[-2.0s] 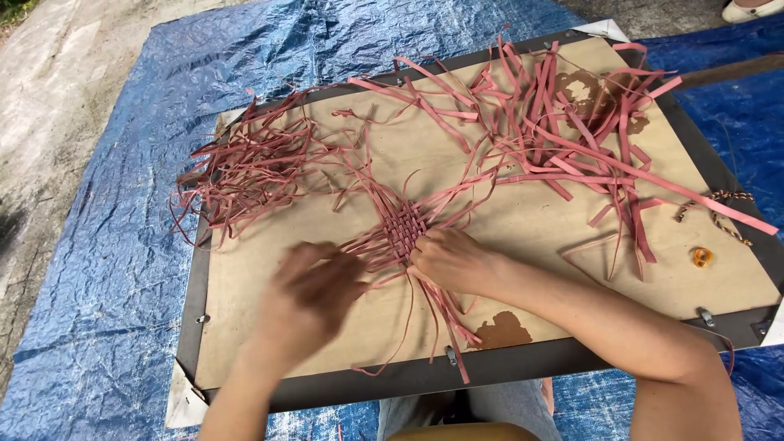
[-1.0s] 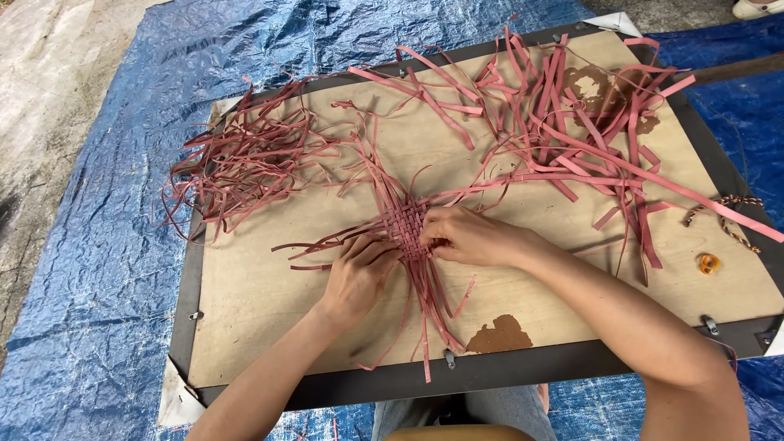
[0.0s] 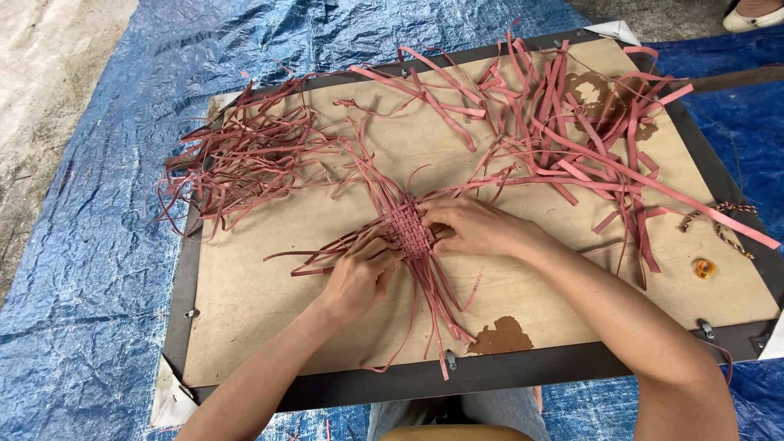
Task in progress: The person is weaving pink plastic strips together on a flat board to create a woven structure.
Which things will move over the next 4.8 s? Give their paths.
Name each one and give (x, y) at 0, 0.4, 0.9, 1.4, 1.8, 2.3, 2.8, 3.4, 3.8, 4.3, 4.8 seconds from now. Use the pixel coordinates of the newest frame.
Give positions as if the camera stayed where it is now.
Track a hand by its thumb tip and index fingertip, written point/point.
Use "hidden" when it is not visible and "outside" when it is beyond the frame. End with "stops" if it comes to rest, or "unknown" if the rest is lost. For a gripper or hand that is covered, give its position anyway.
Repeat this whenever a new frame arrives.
left hand: (399, 260)/(403, 257) (398, 262)/(401, 259) (397, 263)/(390, 257) (394, 266)/(389, 261) (397, 269)/(392, 259) (396, 270)/(387, 257) (399, 270)/(386, 263) (400, 273)/(388, 258) (399, 274)/(389, 256) (398, 267)/(417, 238) (398, 266)/(416, 230)
right hand: (431, 248)/(421, 226) (433, 249)/(426, 230) (427, 255)/(415, 230) (422, 255)/(414, 229) (429, 252)/(419, 233) (427, 257)/(422, 235) (424, 255)/(420, 234) (420, 251)/(417, 228) (417, 255)/(400, 190) stops

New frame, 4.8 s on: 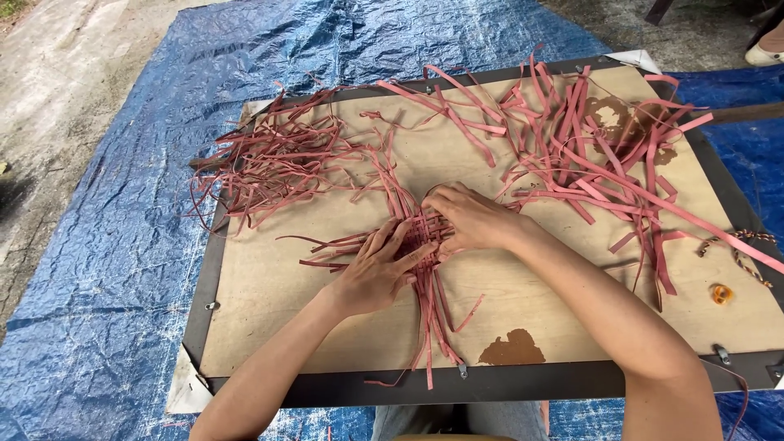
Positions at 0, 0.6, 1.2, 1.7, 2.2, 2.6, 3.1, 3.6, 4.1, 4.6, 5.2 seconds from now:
right hand: (441, 262)/(427, 200) (440, 266)/(429, 215) (444, 257)/(442, 228) (435, 262)/(434, 229) (442, 256)/(439, 221) (441, 215)/(434, 216) (440, 195)/(433, 203) (419, 200)/(419, 208) (434, 199)/(421, 213) (419, 199)/(419, 206) (421, 198)/(419, 209)

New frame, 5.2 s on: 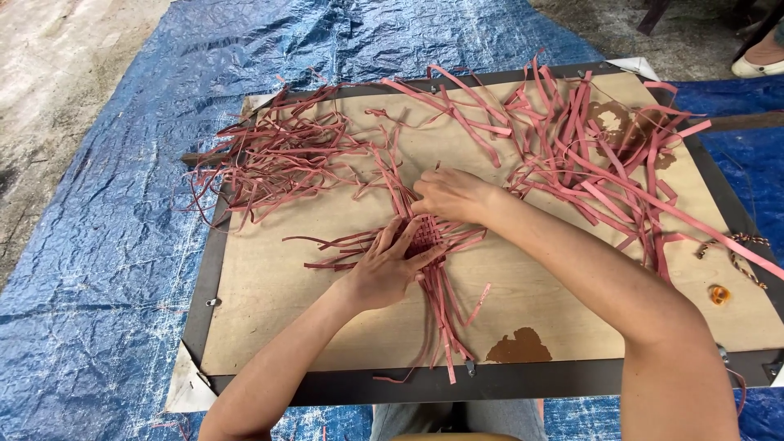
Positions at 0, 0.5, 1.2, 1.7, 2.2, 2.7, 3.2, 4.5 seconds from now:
right hand: (427, 197)/(424, 208) (435, 204)/(438, 208) (434, 199)/(434, 206) (427, 193)/(427, 193) (446, 198)/(446, 210) (442, 198)/(448, 208) (427, 206)/(440, 209) (431, 206)/(439, 210)

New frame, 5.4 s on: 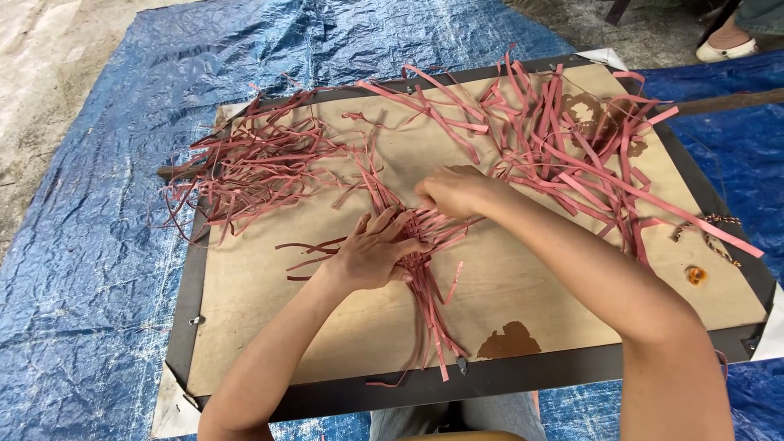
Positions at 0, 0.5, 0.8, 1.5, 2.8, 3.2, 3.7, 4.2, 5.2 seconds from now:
right hand: (442, 208)/(439, 211) (444, 199)/(445, 206) (447, 202)/(448, 202) (448, 209)/(443, 216) (446, 220)/(442, 222) (447, 218)/(432, 213) (439, 213)/(435, 217) (432, 223)/(435, 222) (439, 239)/(436, 241)

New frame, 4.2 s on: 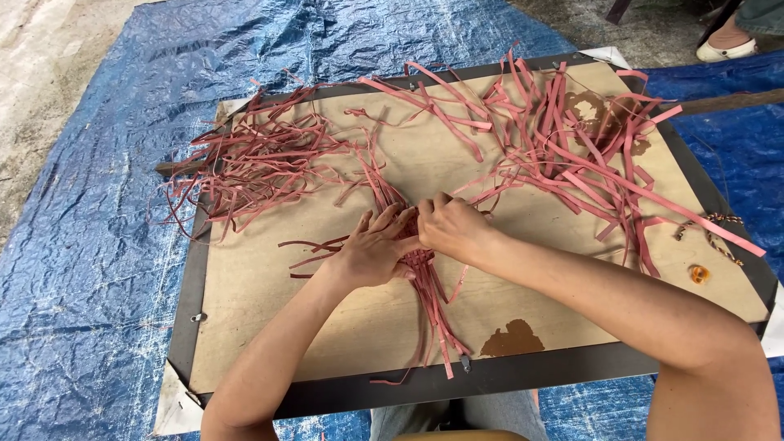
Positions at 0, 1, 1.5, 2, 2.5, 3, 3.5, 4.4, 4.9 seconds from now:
right hand: (434, 220)/(437, 220) (442, 237)/(439, 239) (447, 240)/(437, 241) (443, 247)/(440, 245) (446, 229)/(438, 235) (444, 236)/(441, 244) (463, 217)/(456, 227) (451, 218)/(445, 225) (450, 230)/(443, 222)

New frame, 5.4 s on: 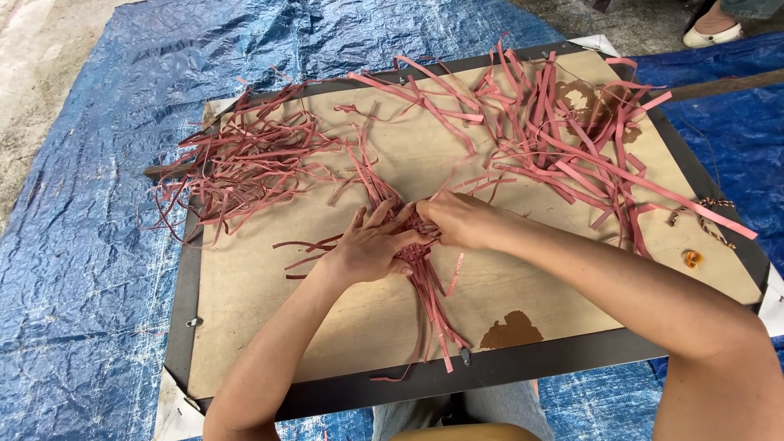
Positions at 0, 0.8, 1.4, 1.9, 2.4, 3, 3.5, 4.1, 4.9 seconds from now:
left hand: (413, 274)/(423, 245) (412, 276)/(417, 246) (414, 276)/(411, 207) (414, 275)/(423, 219) (412, 274)/(428, 231) stops
right hand: (450, 236)/(422, 217) (438, 243)/(440, 243) (435, 233)/(429, 234) (444, 254)/(442, 255) (448, 255)/(442, 253) (457, 226)/(454, 230) (456, 229)/(448, 230) (450, 239)/(445, 243) (447, 243)/(456, 245)

